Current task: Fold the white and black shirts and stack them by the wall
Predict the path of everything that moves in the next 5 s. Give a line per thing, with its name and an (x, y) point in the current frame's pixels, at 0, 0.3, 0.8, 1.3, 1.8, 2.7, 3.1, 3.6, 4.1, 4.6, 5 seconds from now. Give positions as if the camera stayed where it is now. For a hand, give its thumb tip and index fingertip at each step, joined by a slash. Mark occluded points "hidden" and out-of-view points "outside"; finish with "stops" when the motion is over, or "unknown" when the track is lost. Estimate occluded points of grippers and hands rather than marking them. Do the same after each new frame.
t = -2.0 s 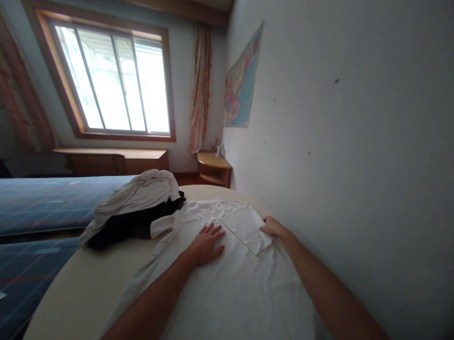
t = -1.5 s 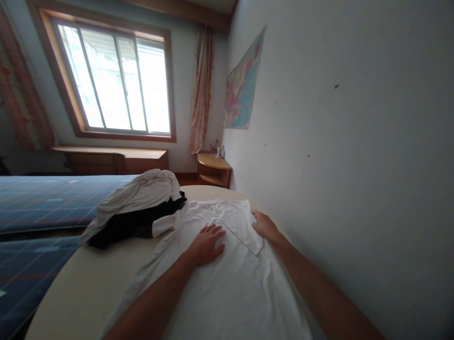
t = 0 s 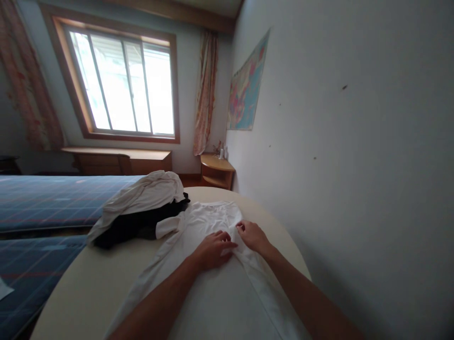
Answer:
white T-shirt: (219, 276) (213, 275) (216, 276) (214, 276) (216, 264) (225, 256) (226, 259) (224, 257) (225, 255) (232, 277) (232, 281)
left hand: (231, 254)/(239, 248) (233, 255)/(239, 254) (233, 255)/(237, 256) (227, 253)/(228, 254) (213, 234)/(211, 226) (215, 229)/(213, 220) (214, 239)/(211, 225) (213, 230)/(211, 217) (212, 222)/(211, 214) (219, 258)/(217, 241) (214, 257)/(215, 242)
right hand: (238, 227)/(236, 228) (228, 215)/(224, 213) (225, 212)/(227, 212) (221, 210)/(220, 210) (217, 227)/(221, 217) (240, 217)/(243, 209) (241, 221)/(245, 216) unknown

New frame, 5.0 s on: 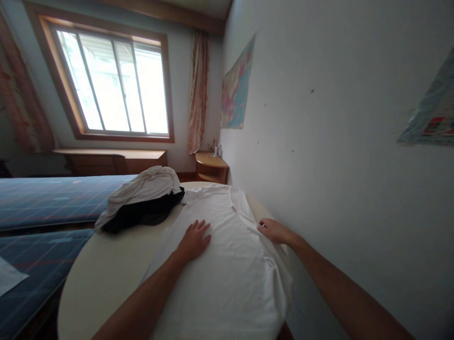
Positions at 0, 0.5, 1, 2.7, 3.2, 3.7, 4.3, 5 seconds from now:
white T-shirt: (223, 253) (222, 252) (224, 264) (208, 244) (210, 244) stops
left hand: (208, 236)/(209, 224) (208, 237)/(209, 224) (220, 254)/(232, 242) (244, 322)/(245, 317) (249, 334)/(262, 329) unknown
right hand: (257, 227)/(256, 228) (239, 253)/(240, 250) (242, 278)/(245, 271) (233, 221)/(231, 222) (237, 220)/(236, 224) (240, 221)/(240, 222) (231, 227)/(231, 218) (232, 226)/(232, 218)

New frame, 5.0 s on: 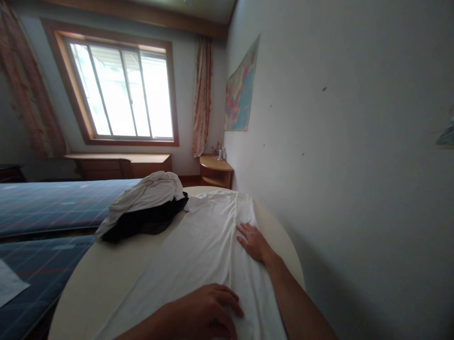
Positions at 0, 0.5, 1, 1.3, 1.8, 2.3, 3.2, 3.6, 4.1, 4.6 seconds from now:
left hand: (234, 338)/outside outside unknown
right hand: (238, 237)/(237, 227) (236, 241)/(235, 227) (236, 235)/(237, 226) (235, 238)/(238, 224) (234, 229)/(242, 219) (233, 224)/(242, 220) stops

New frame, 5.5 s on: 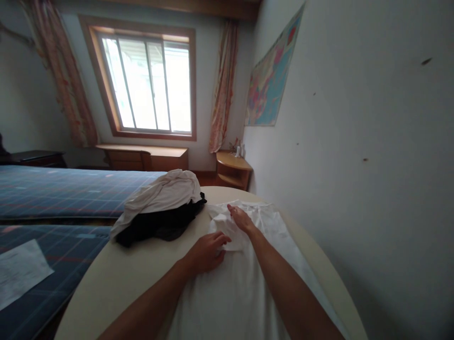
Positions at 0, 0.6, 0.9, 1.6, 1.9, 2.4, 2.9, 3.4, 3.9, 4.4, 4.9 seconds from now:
white T-shirt: (238, 269) (235, 268) (234, 267) (230, 263) (233, 265) (235, 271) (235, 272) (230, 271) (225, 266) (225, 265) (228, 269)
left hand: (220, 253)/(231, 245) (199, 247)/(207, 247) (202, 248)/(209, 253) (193, 247)/(203, 241) (194, 246)/(202, 244) (211, 250)/(214, 250) (205, 242)/(209, 238) (198, 241)/(202, 236) (198, 241)/(201, 239) (198, 239)/(197, 239) (202, 240)/(199, 240)

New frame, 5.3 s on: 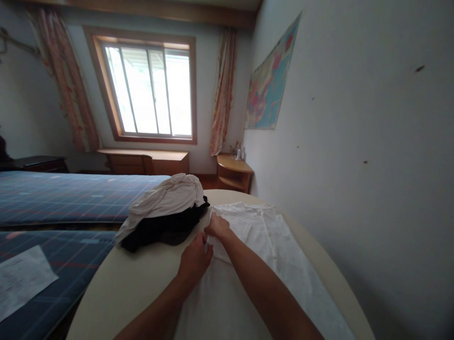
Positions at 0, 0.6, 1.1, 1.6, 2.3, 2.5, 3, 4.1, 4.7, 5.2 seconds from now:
white T-shirt: (227, 274) (240, 275) (238, 276) (230, 274) (226, 273) (229, 273) (229, 273) (224, 274) (233, 274) (264, 283)
left hand: (209, 246)/(206, 244) (217, 251)/(219, 246) (218, 249)/(213, 242) (203, 245)/(201, 248) (201, 243)/(197, 246) (199, 244)/(198, 248) (199, 242)/(196, 245) (206, 245)/(205, 243) (213, 245)/(213, 246) (253, 263)/(256, 258)
right hand: (204, 228)/(210, 217) (218, 223)/(220, 226) (212, 220)/(218, 218) (210, 219)/(212, 217) (206, 221)/(208, 214) (214, 217)/(215, 212) (219, 217)/(215, 212) (202, 220)/(209, 212) (215, 214)/(211, 210) (247, 223)/(243, 212)

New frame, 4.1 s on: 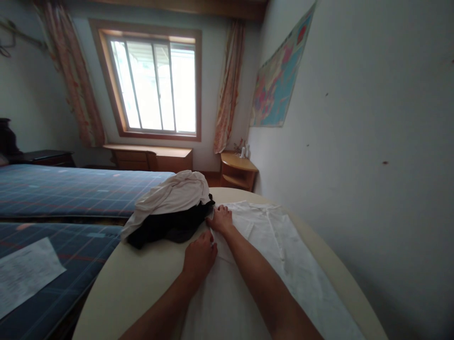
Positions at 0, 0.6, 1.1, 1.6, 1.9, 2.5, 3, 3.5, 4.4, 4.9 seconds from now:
white T-shirt: (231, 274) (240, 275) (272, 286) (275, 288) (264, 277) (258, 272) (257, 268) (256, 266) (258, 274) (251, 270)
left hand: (212, 244)/(211, 242) (219, 245)/(220, 246) (262, 265)/(264, 259) (269, 287)/(260, 255) (255, 265)/(250, 240) (240, 258)/(241, 257) (240, 258)/(242, 257) (246, 253)/(249, 248) (249, 268)/(251, 250) (235, 255)/(236, 250)
right hand: (208, 218)/(214, 210) (221, 212)/(217, 208) (254, 223)/(249, 211) (256, 247)/(256, 234) (249, 235)/(250, 224) (247, 227)/(243, 220) (245, 218)/(245, 211) (246, 211)/(248, 207) (249, 238)/(250, 228) (247, 228)/(247, 220)

